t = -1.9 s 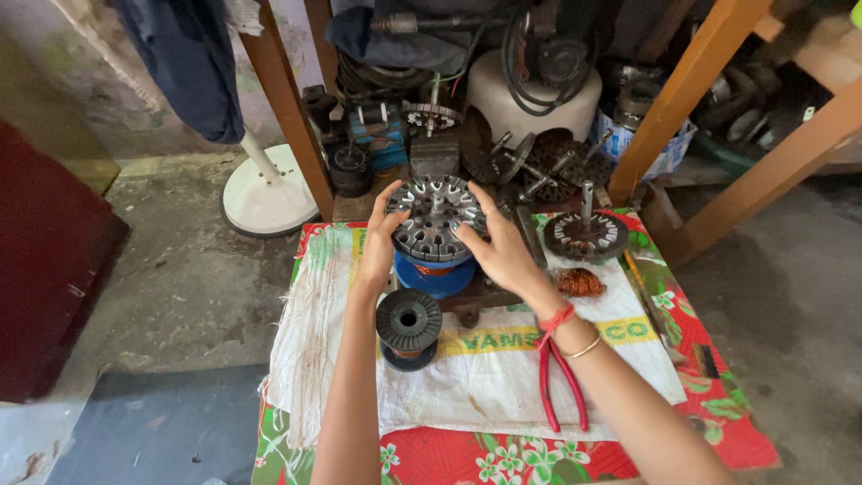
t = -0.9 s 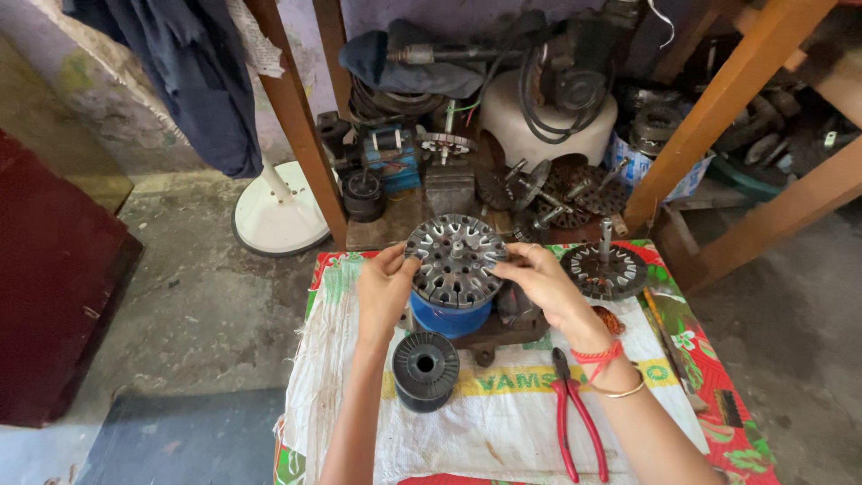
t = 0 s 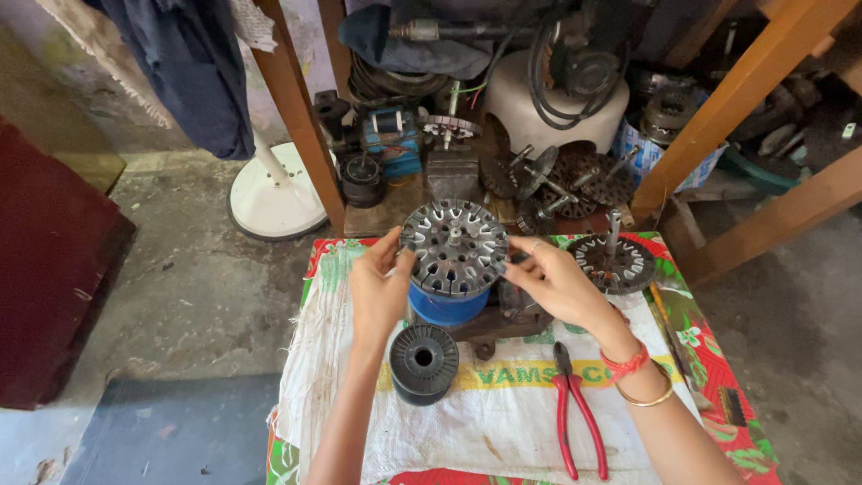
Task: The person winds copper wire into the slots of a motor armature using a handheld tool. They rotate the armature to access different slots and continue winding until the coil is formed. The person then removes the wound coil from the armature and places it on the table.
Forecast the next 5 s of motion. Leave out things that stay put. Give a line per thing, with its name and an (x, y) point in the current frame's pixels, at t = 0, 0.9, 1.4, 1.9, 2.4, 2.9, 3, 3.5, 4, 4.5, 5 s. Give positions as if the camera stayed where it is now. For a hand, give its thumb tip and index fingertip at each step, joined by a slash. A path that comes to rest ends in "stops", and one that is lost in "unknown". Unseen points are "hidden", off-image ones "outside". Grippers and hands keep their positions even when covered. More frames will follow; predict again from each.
large silver slotted armature: (454, 247) (455, 275) stops
black spool of copper wire: (424, 364) (464, 350) (486, 239) (486, 239) (496, 208) (502, 297) (509, 285) (507, 268) (511, 272) (505, 283) (508, 275)
left hand: (411, 249)/(400, 226) (464, 341)/(453, 284) (467, 214)/(469, 196) (470, 203)/(479, 200) (496, 214)/(456, 157) (521, 317)/(525, 253) (536, 323)/(539, 251) (506, 291)/(503, 253) (545, 322)/(550, 244) (505, 290)/(511, 236) (525, 313)/(520, 242)
right hand: (509, 273)/(509, 243) (594, 262)/(595, 228) (549, 300)/(587, 172) (522, 256)/(520, 269) (531, 300)/(523, 312) (559, 276)/(553, 297) (559, 302)/(551, 314) (535, 357)/(526, 366) (602, 319)/(592, 335) (554, 296)/(539, 292) (558, 359)/(550, 376)

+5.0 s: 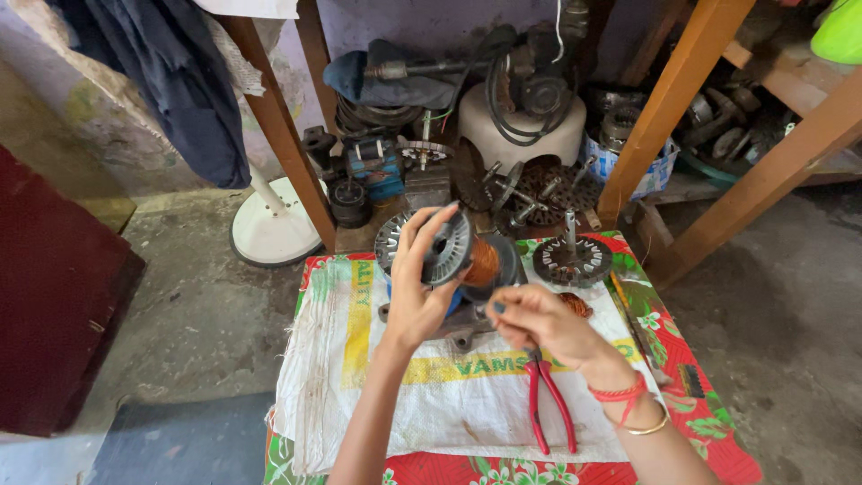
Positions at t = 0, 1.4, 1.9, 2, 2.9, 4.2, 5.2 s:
black spool of copper wire: (470, 259) (466, 299) (470, 249) (464, 251) (456, 243) (445, 260) (449, 261)
left hand: (464, 268)/(451, 208) (467, 285)/(476, 235) (445, 243)/(436, 199) (436, 239)/(440, 204) (445, 238)/(423, 195) (436, 265)/(408, 220) (436, 261)/(417, 217)
right hand: (502, 311)/(498, 328) (517, 257)/(516, 276) (487, 296)/(482, 306) (490, 291)/(485, 298) (478, 306)/(466, 320) (473, 312)/(451, 302) (467, 325)/(457, 335)

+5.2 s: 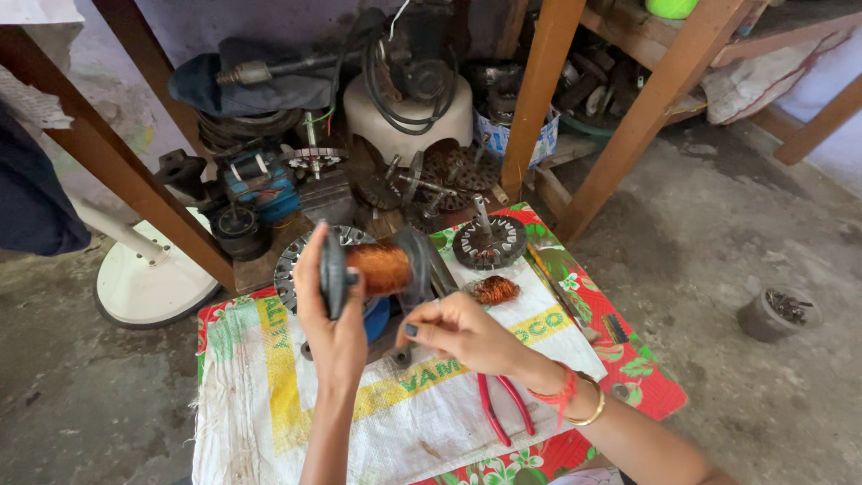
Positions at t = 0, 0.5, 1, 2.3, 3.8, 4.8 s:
black spool of copper wire: (376, 268) (382, 315) (387, 308) (369, 281) (453, 301) (452, 270)
left hand: (359, 271)/(323, 224) (363, 293)/(370, 254) (388, 305)/(373, 251) (374, 287)/(338, 245) (445, 275)/(448, 244) (426, 262)/(423, 231)
right hand: (412, 334)/(404, 348) (428, 309)/(419, 315) (425, 308)/(423, 312) (417, 341)/(412, 350) (490, 293)/(483, 297) (481, 303)/(483, 317)

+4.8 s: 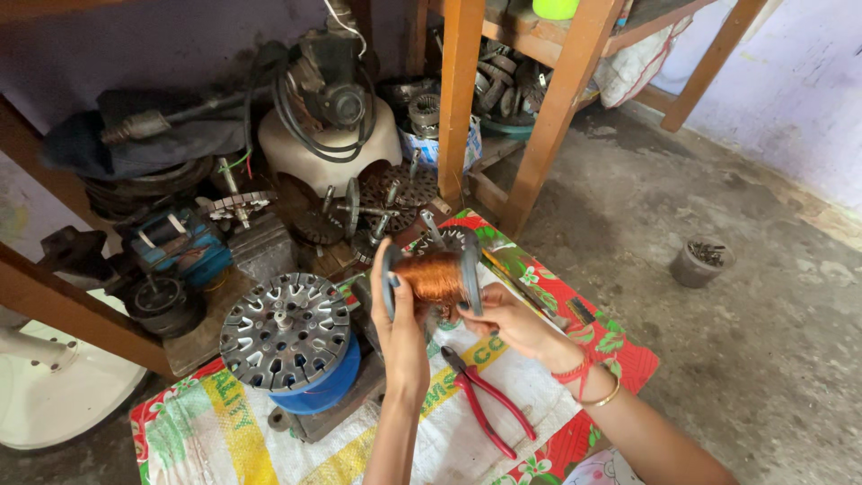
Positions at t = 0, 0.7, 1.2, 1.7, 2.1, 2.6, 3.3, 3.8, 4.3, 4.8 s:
black spool of copper wire: (431, 278) (448, 282) (417, 276) (414, 280) (425, 296) (439, 304) (447, 307) (451, 311) (459, 339) (432, 380)
left hand: (402, 275)/(389, 243) (467, 299)/(446, 242) (405, 283)/(362, 248) (390, 289)/(357, 257) (387, 284)/(385, 251) (400, 282)/(417, 274) (413, 284)/(432, 289) (447, 303)/(431, 266) (460, 349)/(450, 281) (445, 393)/(440, 326)
right hand: (463, 308)/(468, 322) (489, 293)/(481, 301) (457, 319)/(446, 332) (442, 325)/(427, 334) (457, 333)/(459, 335) (478, 327)/(468, 311) (467, 331)/(476, 328) (469, 320)/(470, 323) (474, 324)/(469, 324) (468, 309)/(457, 310)

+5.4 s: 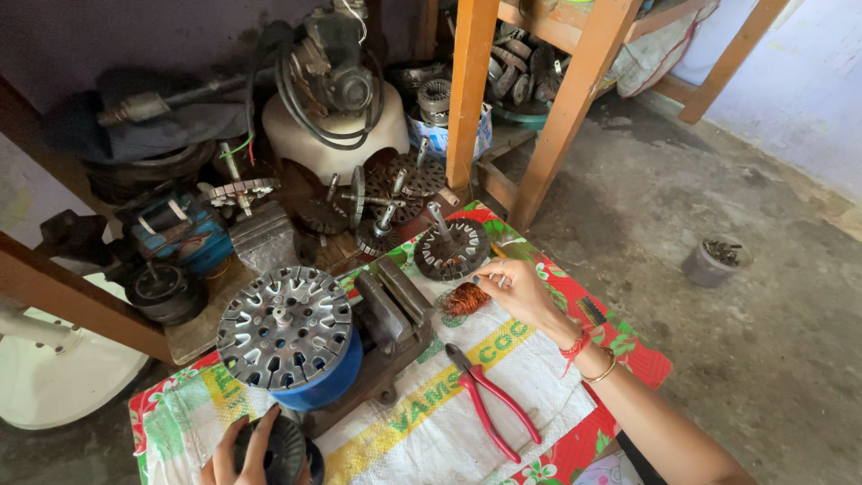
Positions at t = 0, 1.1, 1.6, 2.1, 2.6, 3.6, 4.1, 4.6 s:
red-handled pliers: (488, 396) (488, 396) (484, 394) (529, 317) (510, 344) stops
small dark armature with shaft: (451, 248) (451, 248) (451, 248) (451, 248) (451, 248) (453, 284) stops
bundle of coiled copper wire: (466, 299) (466, 299) (466, 299) (466, 299) (466, 299) (466, 299) (466, 299) (482, 331)
left hand: (297, 463)/(270, 417) (485, 349)/(468, 298) (461, 348)/(467, 310) (467, 350)/(461, 311) (470, 351)/(465, 314) (472, 353)/(470, 319) (505, 348)/(495, 311) (500, 363)/(494, 338)
right hand: (479, 280)/(474, 273) (485, 329)/(470, 296) (478, 406)/(488, 349) (540, 349)/(548, 316) (453, 244)/(464, 205) (451, 249)/(451, 268) (448, 245)/(453, 267) (443, 246)/(450, 269)

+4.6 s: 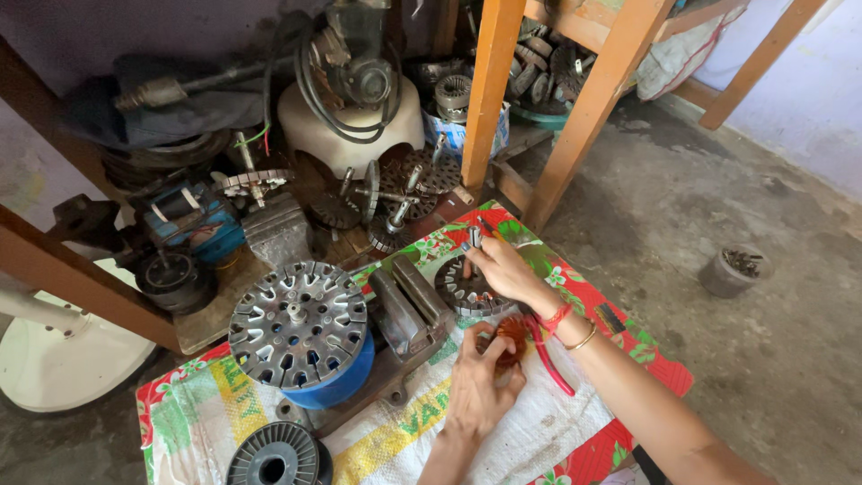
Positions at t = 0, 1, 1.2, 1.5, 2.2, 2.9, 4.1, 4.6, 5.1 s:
red-handled pliers: (544, 350) (544, 350) (544, 350) (549, 346) (554, 298) (537, 300) stops
small dark armature with shaft: (471, 283) (478, 288) (478, 284) (488, 292) stops
bundle of coiled copper wire: (508, 342) (432, 408) stops
left hand: (516, 371)/(510, 345) (513, 328)/(484, 271) (512, 301)/(503, 259) (497, 327)/(487, 260) (505, 322)/(490, 270) (514, 320)/(496, 268) (513, 319)/(495, 271) stops
right hand: (460, 246)/(466, 270) (474, 268)/(477, 271) (491, 307)/(485, 259) (544, 365)/(559, 320) (554, 309)/(551, 272) (554, 295)/(546, 257) (552, 307)/(542, 270) stops

